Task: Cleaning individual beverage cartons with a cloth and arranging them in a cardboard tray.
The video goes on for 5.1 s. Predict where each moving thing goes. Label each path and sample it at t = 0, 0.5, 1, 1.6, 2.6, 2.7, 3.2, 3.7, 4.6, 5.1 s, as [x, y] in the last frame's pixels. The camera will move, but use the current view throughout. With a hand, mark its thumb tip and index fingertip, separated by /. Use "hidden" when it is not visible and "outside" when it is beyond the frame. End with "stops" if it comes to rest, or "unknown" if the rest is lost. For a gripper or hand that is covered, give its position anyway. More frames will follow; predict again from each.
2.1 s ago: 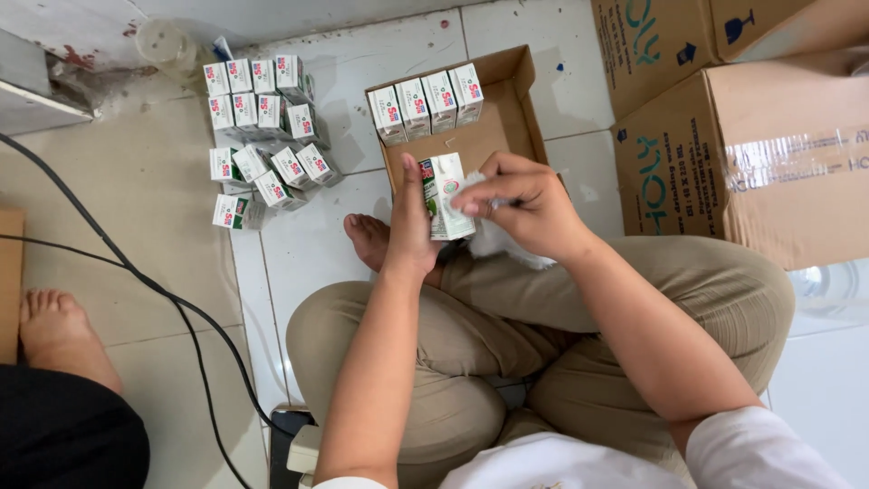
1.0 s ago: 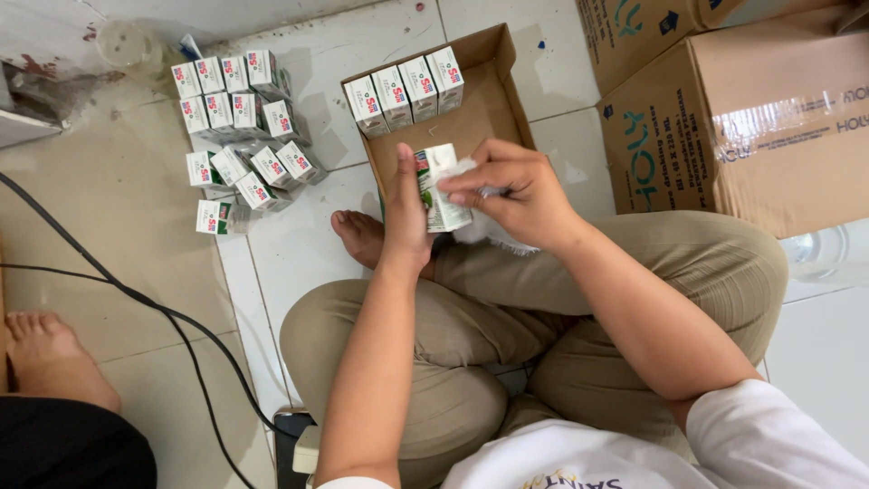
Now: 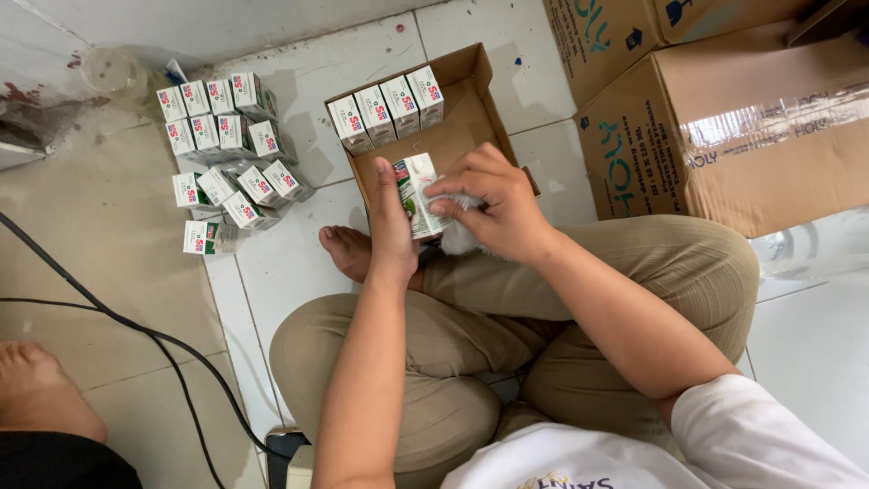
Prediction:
white and green coconut milk carton: [420, 197] [428, 199] [430, 198] [411, 190] [413, 193] [411, 192] [428, 193] [418, 184] [405, 174] [407, 175]
left hand: [377, 161]/[420, 164] [389, 162]/[426, 168] [391, 156]/[430, 167] [364, 153]/[402, 153] [367, 158]/[410, 175] [366, 156]/[409, 173] [383, 158]/[418, 163] [369, 149]/[416, 151] [356, 134]/[411, 143] [361, 132]/[410, 133]
right hand: [429, 201]/[426, 193] [433, 197]/[430, 192] [436, 191]/[433, 187] [423, 208]/[421, 207] [427, 203]/[427, 202] [427, 203]/[427, 200] [443, 190]/[445, 183] [432, 186]/[431, 178] [428, 186]/[424, 182] [426, 193]/[423, 190]

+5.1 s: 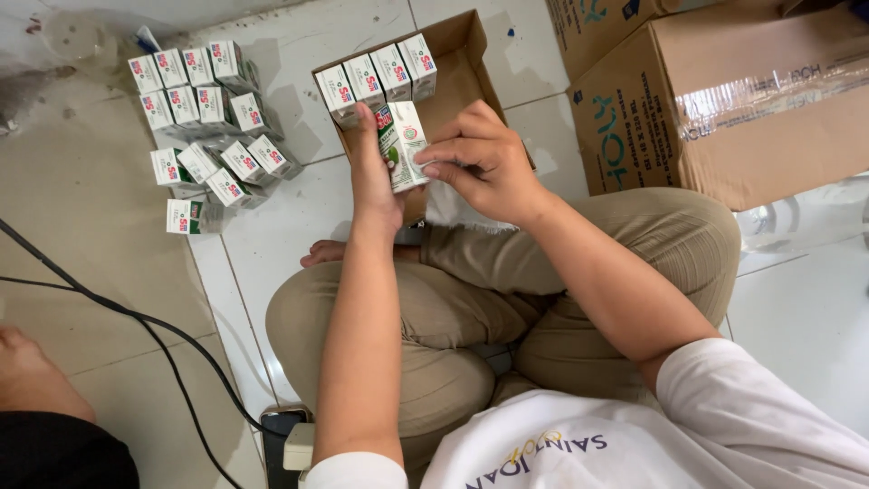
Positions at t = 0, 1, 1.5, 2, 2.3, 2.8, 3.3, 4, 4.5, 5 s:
white and green coconut milk carton: [402, 145] [394, 141] [395, 142] [400, 143] [414, 153] [413, 162] [408, 174] [415, 170] [412, 166] [406, 149]
left hand: [353, 97]/[403, 101] [341, 102]/[396, 118] [343, 96]/[394, 110] [361, 102]/[378, 105] [374, 116]/[406, 103] [378, 121]/[421, 141] [371, 132]/[417, 157] [376, 135]/[419, 143] [373, 128]/[407, 136] [364, 104]/[407, 117]

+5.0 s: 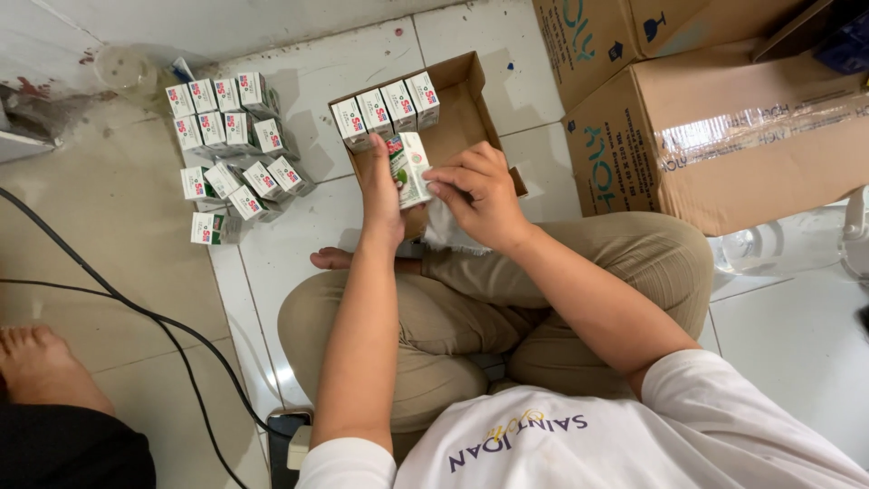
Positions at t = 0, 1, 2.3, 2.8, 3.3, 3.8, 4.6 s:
white and green coconut milk carton: [410, 170] [424, 176] [406, 175] [421, 191] [414, 170] [405, 179] [422, 182]
white cleaning cloth: [448, 223] [453, 223] [446, 224] [452, 236] [470, 233] [449, 230] [453, 212]
left hand: [373, 130]/[411, 140] [401, 135]/[422, 143] [369, 138]/[387, 137] [391, 158]/[413, 162] [358, 142]/[414, 155] [362, 146]/[390, 150] [393, 139]/[416, 165]
right hand: [430, 182]/[426, 178] [439, 170]/[431, 164] [427, 188]/[426, 187] [436, 193]/[432, 185] [449, 174]/[443, 169] [433, 197]/[425, 192] [438, 162]/[433, 157]

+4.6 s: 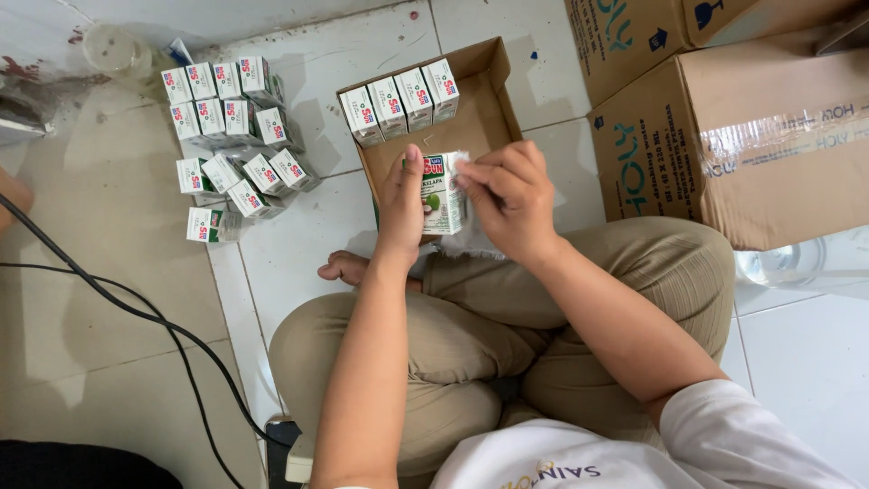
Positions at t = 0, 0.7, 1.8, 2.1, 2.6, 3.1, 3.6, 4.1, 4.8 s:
left hand: [412, 146]/[436, 174] [412, 153]/[435, 177] [410, 155]/[430, 177] [405, 151]/[422, 177] [424, 158]/[443, 182] [433, 162]/[451, 185] [424, 161]/[443, 185] [415, 154]/[436, 181] [418, 157]/[437, 174]
right hand: [461, 173]/[457, 168] [469, 166]/[470, 161] [455, 193]/[452, 188] [455, 197]/[447, 191] [460, 189]/[477, 156] [461, 188]/[460, 164] [470, 173]/[458, 161] [463, 177]/[473, 163] [455, 192]/[452, 189]

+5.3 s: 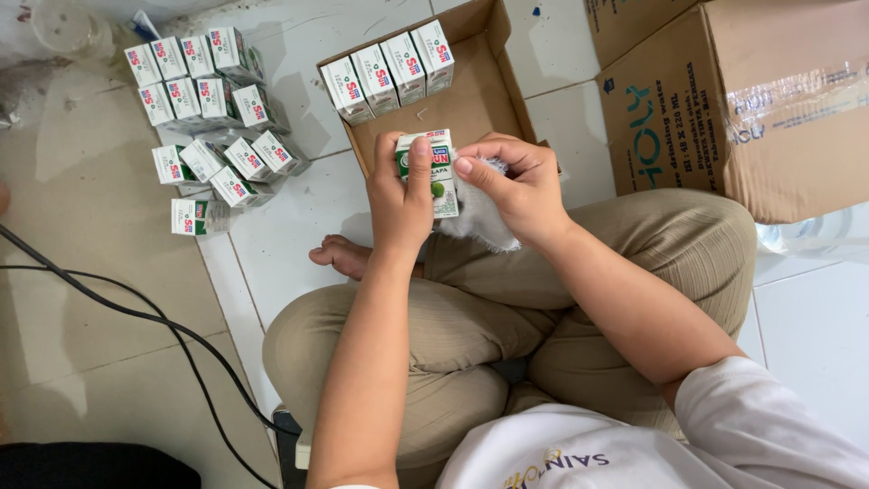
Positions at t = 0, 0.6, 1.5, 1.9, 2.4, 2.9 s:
white and green coconut milk carton: [433, 174] [419, 173] [406, 166] [429, 183] [435, 186] [437, 185]
white cleaning cloth: [481, 209] [474, 217] [470, 223] [479, 201] [483, 208] [478, 209]
left hand: [417, 141]/[418, 147] [374, 138]/[412, 151] [359, 137]/[397, 128] [394, 135]/[427, 150] [421, 145]/[434, 154] [421, 149]/[423, 164]
right hand: [454, 163]/[454, 160] [443, 181]/[438, 174] [442, 200]/[435, 200] [467, 154]/[465, 137] [456, 166]/[459, 152] [462, 169]/[464, 164]

